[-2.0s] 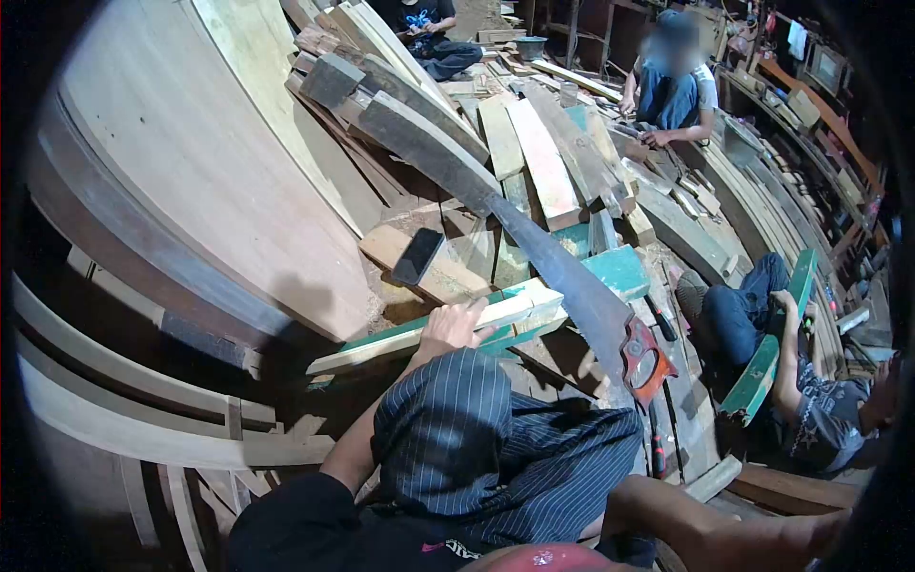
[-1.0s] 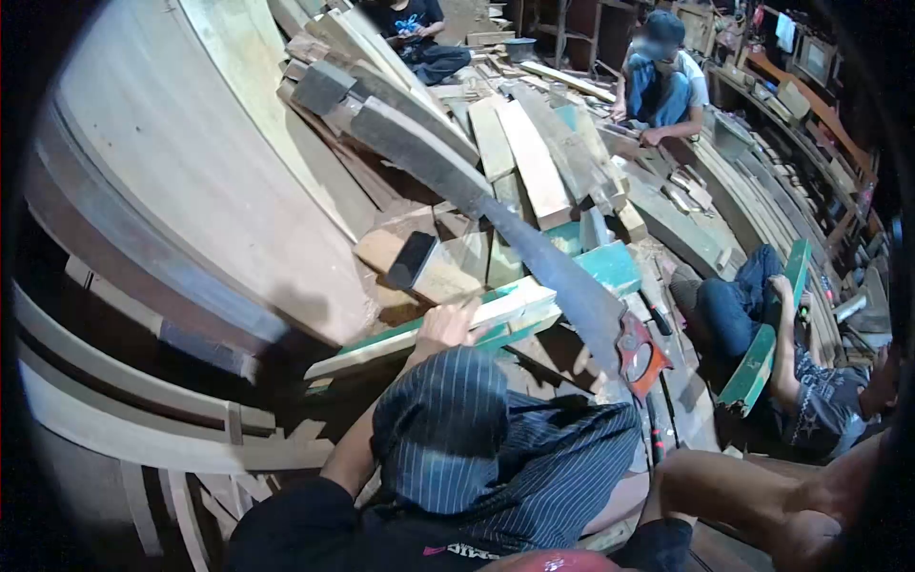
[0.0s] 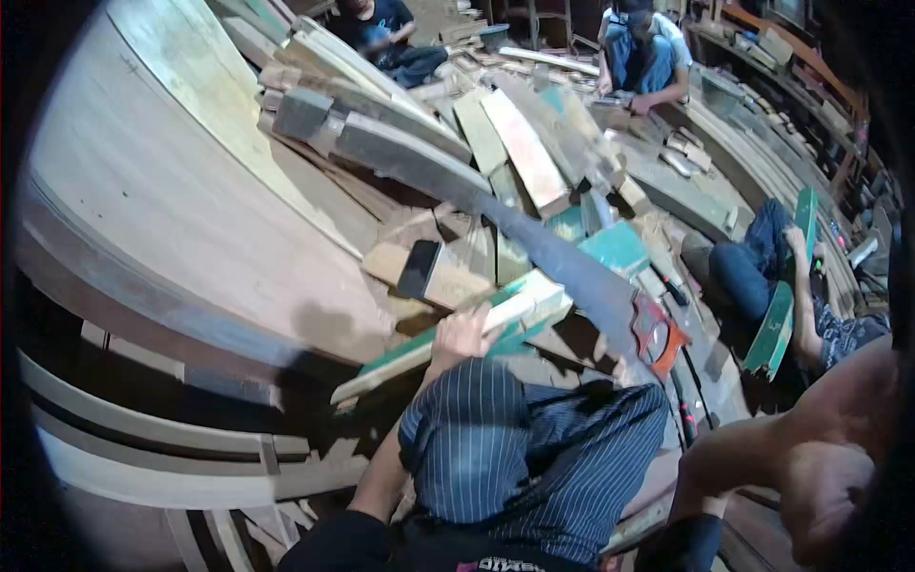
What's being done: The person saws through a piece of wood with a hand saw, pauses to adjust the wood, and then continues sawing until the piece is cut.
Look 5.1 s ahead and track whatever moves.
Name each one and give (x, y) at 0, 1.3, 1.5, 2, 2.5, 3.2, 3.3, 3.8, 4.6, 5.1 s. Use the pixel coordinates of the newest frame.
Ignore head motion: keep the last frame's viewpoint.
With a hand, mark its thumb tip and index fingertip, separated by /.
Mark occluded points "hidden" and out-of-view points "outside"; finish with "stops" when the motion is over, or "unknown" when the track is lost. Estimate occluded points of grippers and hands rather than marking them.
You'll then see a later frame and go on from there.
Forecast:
hand saw with red-brown handle: (595, 289) (595, 289) (598, 294) (598, 294) (595, 290) (541, 322) (537, 321) (533, 337) (518, 329) (518, 331)
left hand: (504, 327)/(486, 306) (502, 329)/(484, 311) (501, 327)/(484, 312) (502, 328)/(484, 311) (495, 327)/(481, 308) (477, 329)/(477, 314) (477, 328)/(477, 316) (475, 331)/(479, 313) stops

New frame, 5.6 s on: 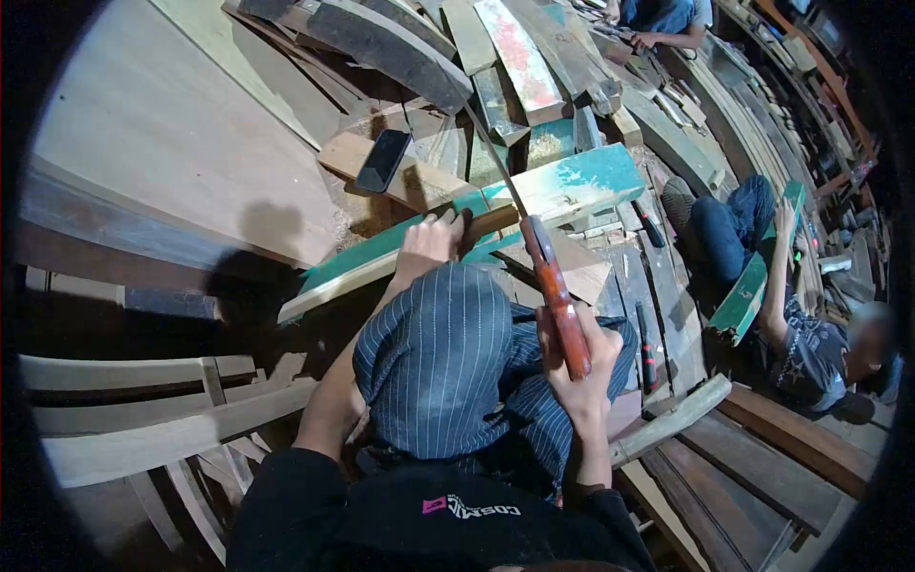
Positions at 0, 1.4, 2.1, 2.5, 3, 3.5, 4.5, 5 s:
hand saw with red-brown handle: (519, 207) (532, 186) (514, 220) (521, 233) (524, 243) stops
left hand: (452, 244)/(459, 213) (460, 242)/(459, 218) (454, 247)/(439, 233) (447, 237)/(444, 233) stops
right hand: (542, 320)/(552, 311) (553, 315)/(563, 309) (525, 366)/(535, 353) (526, 378)/(538, 372) stops

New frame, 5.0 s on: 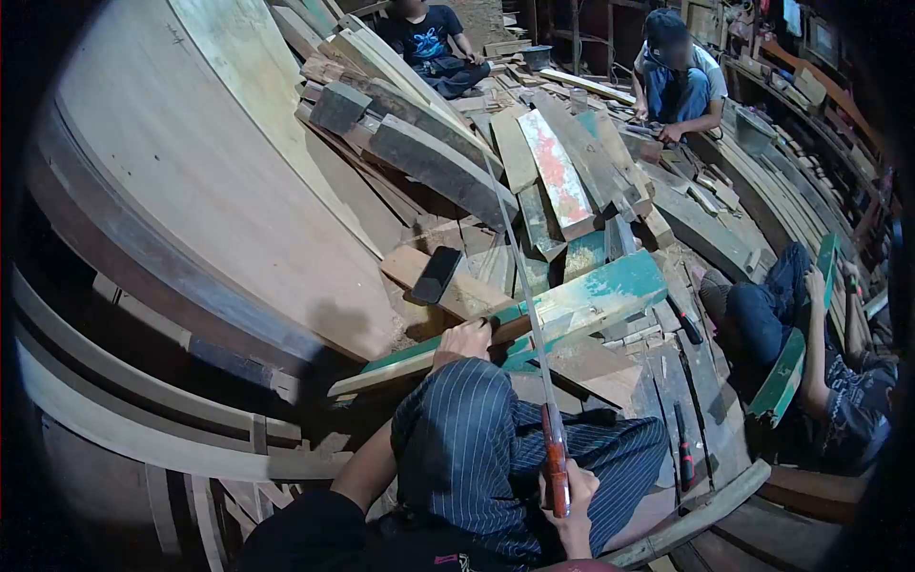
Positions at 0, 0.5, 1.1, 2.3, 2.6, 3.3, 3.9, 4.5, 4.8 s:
hand saw with red-brown handle: (540, 350) (548, 351) (548, 342) (583, 376) (593, 370) (578, 376) (572, 386) (561, 392) (570, 381)
left hand: (482, 347)/(481, 338) (488, 349)/(489, 322) (487, 349)/(489, 323) (506, 343)/(492, 321) (505, 343)/(491, 321) (494, 345)/(490, 322) (482, 345)/(484, 328) (483, 344)/(486, 321) (481, 345)/(490, 322)
right hand: (541, 471)/(551, 467) (550, 493)/(565, 492) (558, 476)/(570, 481) (620, 512)/(634, 500) (619, 514)/(632, 507) (606, 509)/(618, 506) (606, 522)/(620, 529) (570, 528)/(585, 525) (597, 525)/(596, 518)

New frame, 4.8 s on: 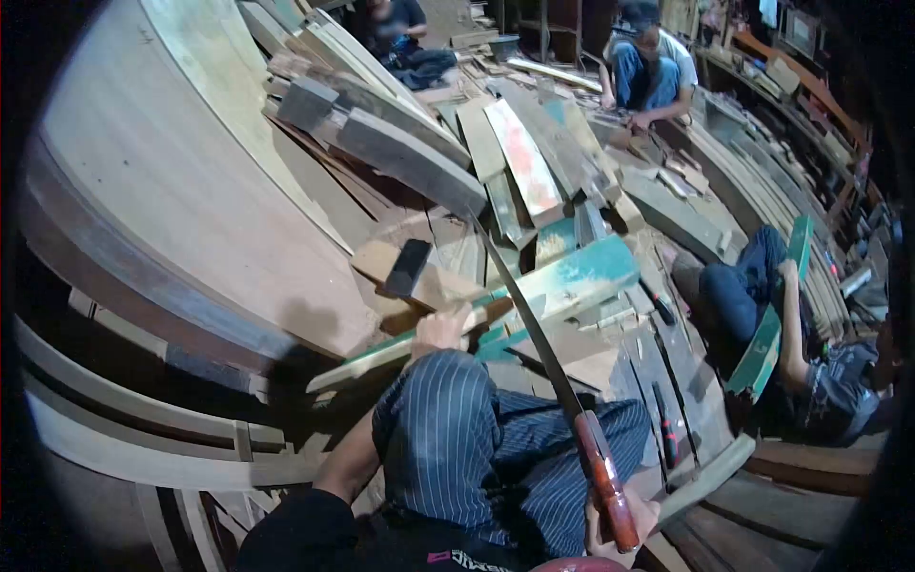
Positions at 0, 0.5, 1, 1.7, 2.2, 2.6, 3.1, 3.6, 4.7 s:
hand saw with red-brown handle: (550, 365) (536, 371) (551, 357) (559, 363) (592, 348) (551, 352) (543, 345) (503, 299) (539, 355)
left hand: (457, 335)/(465, 312) (461, 343)/(461, 313) (462, 333)/(471, 303) (473, 347)/(475, 309) (464, 328)/(470, 307) (464, 326)/(469, 306) (463, 333)/(472, 303) (472, 333)/(474, 312) (464, 337)/(473, 307)
right hand: (591, 505)/(588, 498) (554, 508)/(564, 509) (589, 505)/(597, 495) (620, 489)/(633, 485) (627, 504)/(643, 491) (578, 481)/(595, 486) (564, 481)/(581, 476) (512, 381)/(522, 383) (554, 492)/(570, 488)

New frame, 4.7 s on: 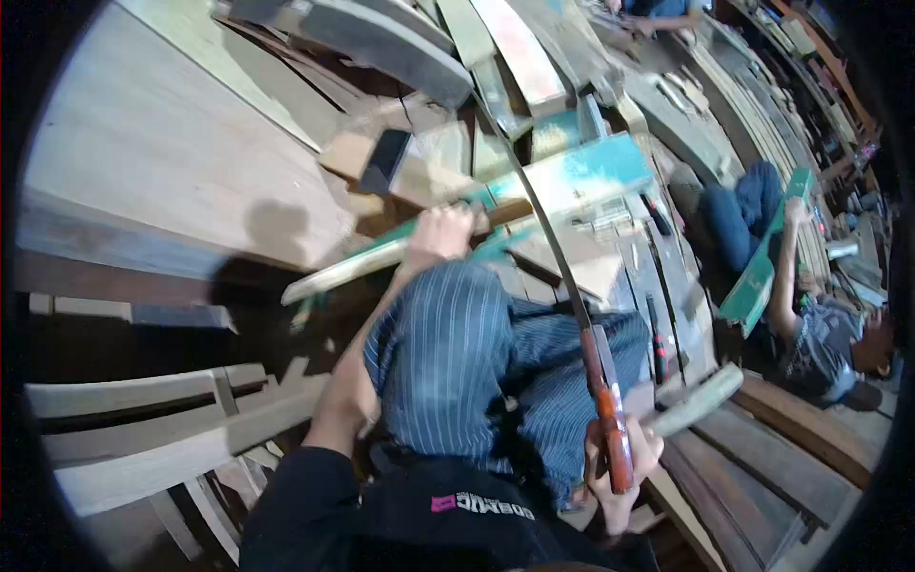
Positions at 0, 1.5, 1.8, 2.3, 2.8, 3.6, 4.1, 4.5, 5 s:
hand saw with red-brown handle: (565, 272) (549, 233) (578, 271) (534, 180) (578, 256) (588, 269) (588, 270) (531, 188) (587, 288)
right hand: (585, 435)/(599, 428) (557, 355)/(574, 343) (614, 446)/(630, 427) (551, 294)/(560, 285) (620, 408)/(631, 396) (627, 425)/(638, 411) (623, 410)/(634, 398) (550, 283)/(560, 264) (613, 445)/(633, 423)

